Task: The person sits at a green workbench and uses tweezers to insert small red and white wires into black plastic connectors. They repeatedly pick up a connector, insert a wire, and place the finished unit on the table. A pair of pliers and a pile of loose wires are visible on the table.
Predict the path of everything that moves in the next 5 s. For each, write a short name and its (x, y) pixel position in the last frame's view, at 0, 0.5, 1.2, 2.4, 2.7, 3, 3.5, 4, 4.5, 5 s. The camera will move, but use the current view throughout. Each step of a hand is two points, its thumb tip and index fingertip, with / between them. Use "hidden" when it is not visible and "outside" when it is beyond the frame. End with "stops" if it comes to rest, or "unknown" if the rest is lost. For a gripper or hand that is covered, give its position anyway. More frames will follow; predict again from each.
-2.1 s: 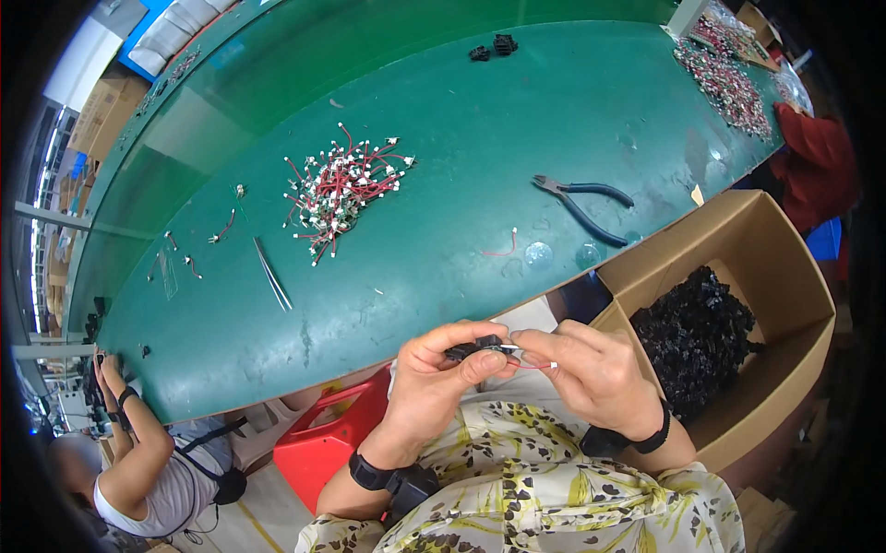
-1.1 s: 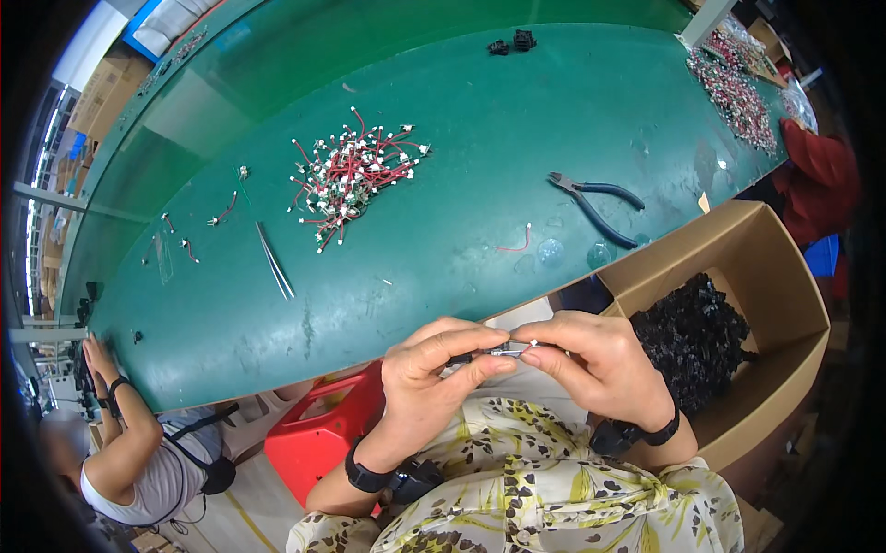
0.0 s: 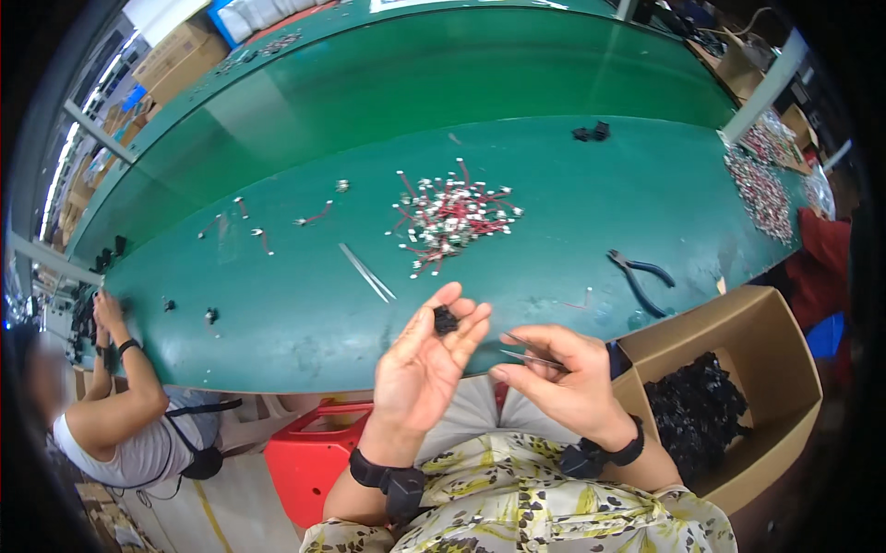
metal tweezers: (533, 359) (576, 352) (515, 203) (622, 370) (640, 397) (639, 382) (643, 383) (610, 412) (610, 406) (604, 397)
black plastic connector: (444, 321) (539, 345) (514, 331) (561, 370) (566, 376) (573, 376) (579, 361) (582, 369) (583, 370) (578, 365)
red wire with white plug: hidden hidden hidden (586, 380) (604, 385) (603, 382) (610, 369) (593, 378) (588, 380) (585, 374)
left hand: (418, 311)/(451, 289) (512, 322)/(545, 314) (514, 348)/(517, 316) (566, 393)/(567, 354) (570, 401)/(574, 361) (579, 397)/(580, 358) (573, 380)/(587, 345) (578, 387)/(591, 353) (582, 390)/(596, 348) (582, 383)/(591, 348)
right hand: (502, 371)/(509, 336) (561, 366)/(552, 326) (518, 211)/(522, 204) (594, 383)/(588, 369) (611, 399)/(612, 377) (599, 388)/(605, 372) (605, 377)/(613, 355) (595, 391)/(601, 376) (599, 392)/(598, 372) (594, 392)/(594, 362)

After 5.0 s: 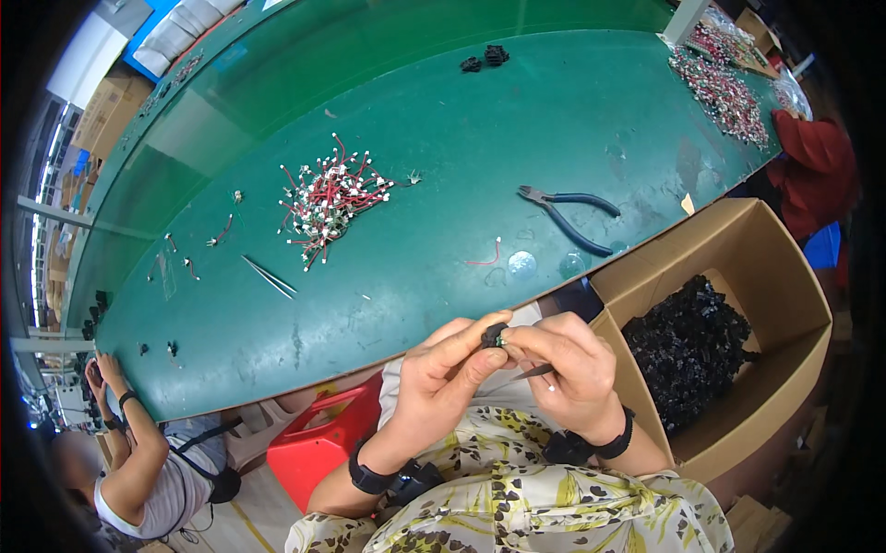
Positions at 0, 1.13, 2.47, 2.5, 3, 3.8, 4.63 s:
metal tweezers: (537, 371) (547, 368) (504, 363) (504, 362) (500, 357) (495, 347) (486, 327)
black plastic connector: (494, 336) (515, 355) (481, 355) (481, 353) (475, 354) (475, 347) (467, 327)
red wire with white plug: (507, 346) (520, 393) (496, 365) (496, 365) (494, 352) (495, 343) (486, 323)
left hand: (503, 357)/(509, 314) (471, 358)/(489, 331) (484, 368)/(490, 342) (484, 366)/(489, 341) (483, 368)/(481, 336) (479, 362)/(476, 333) (476, 345)/(469, 313)
right hand: (530, 362)/(510, 332) (529, 377)/(516, 338) (516, 370)/(512, 353) (514, 369)/(511, 352) (512, 368)/(511, 345) (508, 356)/(505, 339) (498, 334)/(496, 321)

